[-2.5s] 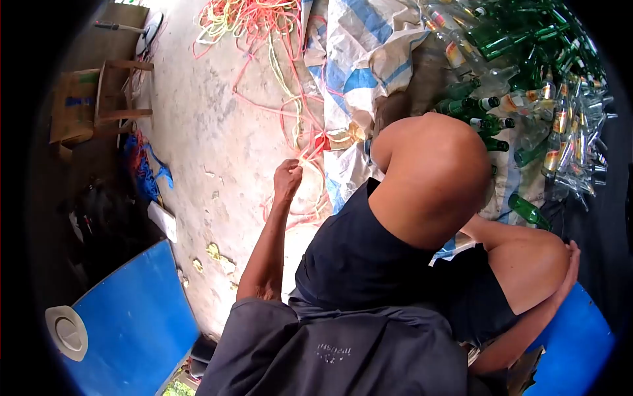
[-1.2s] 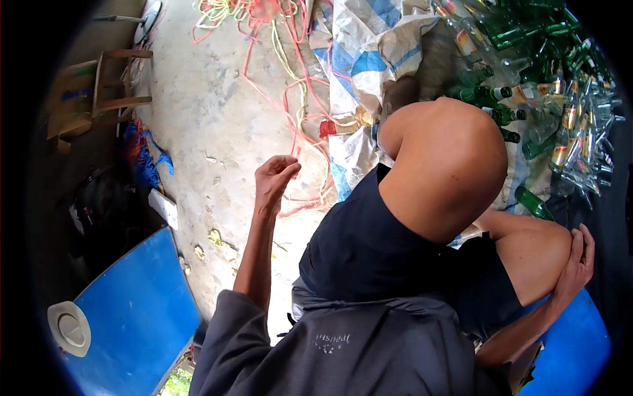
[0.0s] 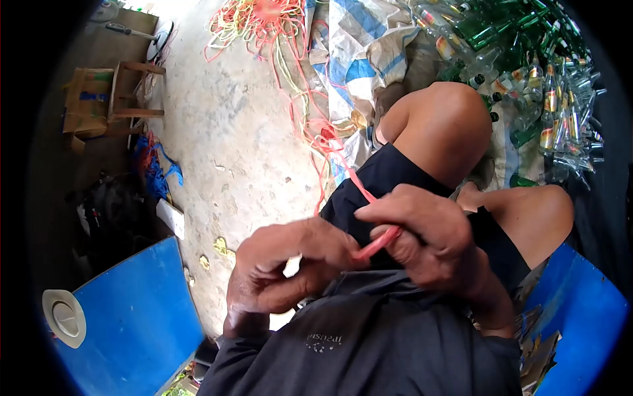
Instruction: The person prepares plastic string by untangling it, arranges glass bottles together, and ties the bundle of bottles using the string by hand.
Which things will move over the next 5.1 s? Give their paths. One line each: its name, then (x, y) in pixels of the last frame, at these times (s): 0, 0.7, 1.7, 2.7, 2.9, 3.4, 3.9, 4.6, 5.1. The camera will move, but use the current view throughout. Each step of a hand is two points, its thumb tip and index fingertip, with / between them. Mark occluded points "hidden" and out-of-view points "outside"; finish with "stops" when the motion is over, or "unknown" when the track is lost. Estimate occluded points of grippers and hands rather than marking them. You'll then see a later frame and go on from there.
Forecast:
pink plastic string: (379, 243) (445, 138) (496, 143) (448, 139) (447, 153) (466, 172) (478, 214) (472, 224) (416, 219)
left hand: (332, 267)/(338, 264) (263, 153)/(263, 146) (379, 130)/(380, 124) (296, 102)/(298, 102) (276, 103)/(277, 101) (281, 106)/(281, 107) (277, 117)/(278, 117) (339, 153)/(340, 145) (373, 214)/(371, 206)
right hand: (384, 231)/(375, 208) (594, 188)/(577, 180) (627, 221)/(611, 203) unknown

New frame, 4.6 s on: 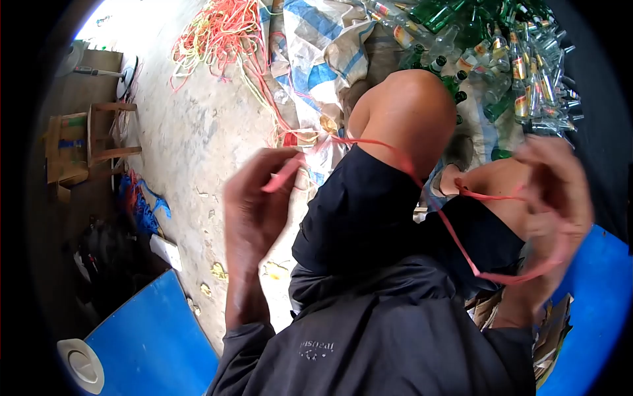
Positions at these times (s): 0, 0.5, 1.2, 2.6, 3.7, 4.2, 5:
pink plastic string: (440, 213) (385, 216) (399, 131) (445, 124) (404, 203) (450, 153) (495, 168)
left hand: (297, 165)/(298, 156) (342, 219)/(339, 211) (328, 226)/(324, 225) (338, 222)/(332, 220) (351, 239)/(349, 233) (307, 219)/(307, 222) (310, 209)/(311, 213)
right hand: (529, 215)/(534, 143) (421, 225)/(431, 218) (552, 193)/(524, 187) (481, 185)/(464, 177) (379, 239)/(385, 235) (576, 154)/(566, 146) (560, 160)/(553, 168)

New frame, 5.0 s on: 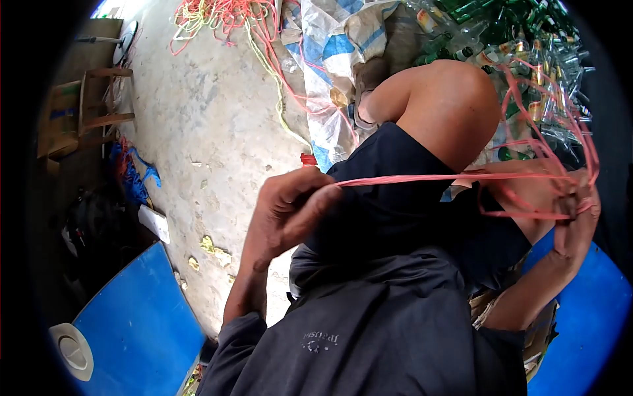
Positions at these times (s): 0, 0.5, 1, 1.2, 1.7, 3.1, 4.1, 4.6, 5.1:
pink plastic string: (534, 176) (517, 162) (520, 152) (547, 179) (456, 173) (560, 163) (567, 163) (567, 165) (594, 204)
red and white cigarette pack: (309, 161) (309, 161) (309, 161) (309, 161) (309, 161) (309, 164) (313, 161) (306, 166) (288, 153)
left hand: (335, 191)/(334, 195) (413, 226)/(407, 220) (387, 200)/(379, 195) (351, 181)/(345, 179) (432, 227)/(434, 215) (314, 180)/(313, 168) (317, 174)/(312, 171) (307, 169)/(302, 164) (286, 159)/(276, 147)
right hand: (581, 179)/(574, 184) (484, 197)/(486, 183) (502, 198)/(508, 207) (586, 190)/(578, 195) (437, 214)/(438, 201) (600, 194)/(592, 188) (596, 200)/(595, 187) (592, 200)/(594, 190) (615, 213)/(609, 205)

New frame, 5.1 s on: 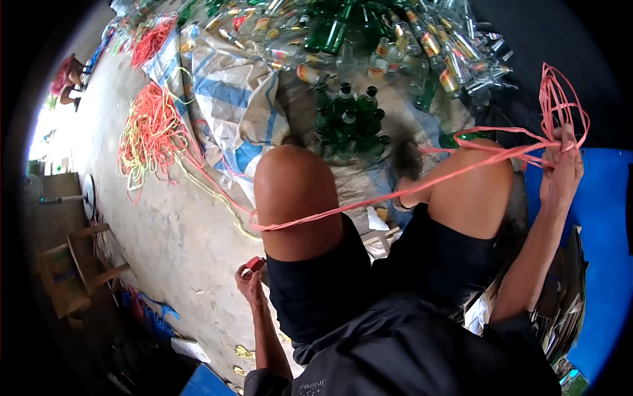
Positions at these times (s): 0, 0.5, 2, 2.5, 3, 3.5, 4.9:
pink plastic string: (539, 146) (549, 164) (477, 195) (473, 209) (511, 216) (489, 202) (497, 224)
red and white cigarette pack: (255, 266) (182, 262) (261, 165) (264, 162) (263, 158) (259, 163) (596, 309)
left hand: (257, 271)/(245, 264) (169, 272)/(160, 258) (260, 177)/(230, 139) (267, 173)/(235, 134) (262, 165)/(241, 131) (255, 172)/(234, 138) (435, 190)/(439, 161)
right hand: (568, 132)/(557, 131) (581, 158)/(570, 150) (507, 197)/(503, 195) (516, 204)/(514, 200) (590, 221)/(588, 213) (540, 208)/(544, 197) (567, 306)/(571, 301)

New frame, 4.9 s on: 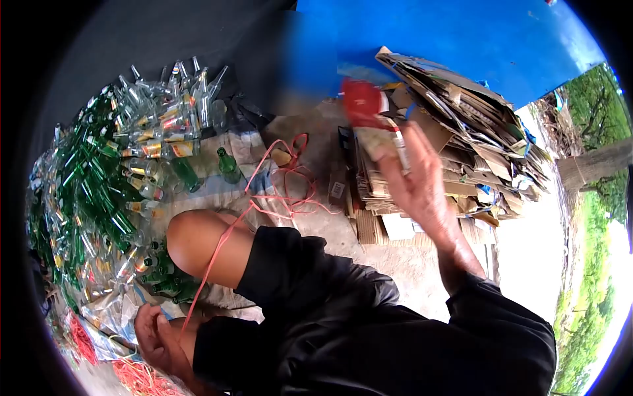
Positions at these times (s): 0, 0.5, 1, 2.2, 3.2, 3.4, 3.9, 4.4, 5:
pink plastic string: (282, 188) (282, 188) (282, 188) (282, 188) (282, 188) (282, 188) (261, 203) (248, 228) (188, 280)
left hand: (158, 319)/(146, 304) (162, 319)/(155, 308) (159, 324)/(154, 315) (162, 322)/(156, 315) (163, 324)/(158, 316) (163, 324)/(158, 317) (169, 327)/(163, 321) (185, 344)/(175, 338) (172, 386)/(172, 387)
right hand: (386, 155)/(380, 144) (503, 135)/(500, 124) (509, 126)/(504, 114) (506, 112)/(503, 103) (495, 110)/(498, 100) (493, 111)/(500, 101) (447, 111)/(446, 103) (201, 321)/(180, 318) (161, 268)/(160, 263)

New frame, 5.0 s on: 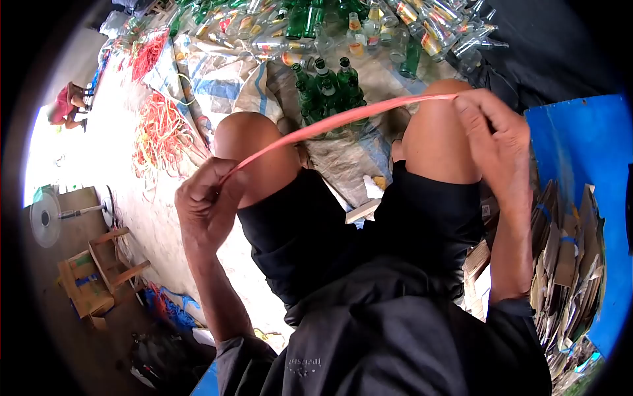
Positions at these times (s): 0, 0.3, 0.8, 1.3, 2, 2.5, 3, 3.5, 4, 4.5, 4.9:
pink plastic string: (346, 117) (366, 107) (379, 93) (418, 28) (336, 36) (332, 56) (360, 74) (374, 73) (378, 66) stops
left hand: (240, 175)/(240, 175) (225, 179)/(226, 183) (225, 134)/(237, 141) (302, 59)/(298, 69) (258, 78)/(261, 86) (268, 98)/(270, 103) (281, 115)/(283, 119) (276, 122)/(279, 125) (278, 123)/(278, 129) (279, 172)/(281, 174) (290, 185)/(291, 188)
right hand: (461, 107)/(458, 101) (521, 112)/(515, 108) (517, 130)/(507, 129) (507, 112)/(495, 113) (391, 57)/(387, 63) (371, 68)/(371, 74) (370, 90)/(373, 92) (412, 101)/(414, 102) (413, 117)/(421, 111) (344, 97)/(374, 89) (371, 132)/(395, 127)

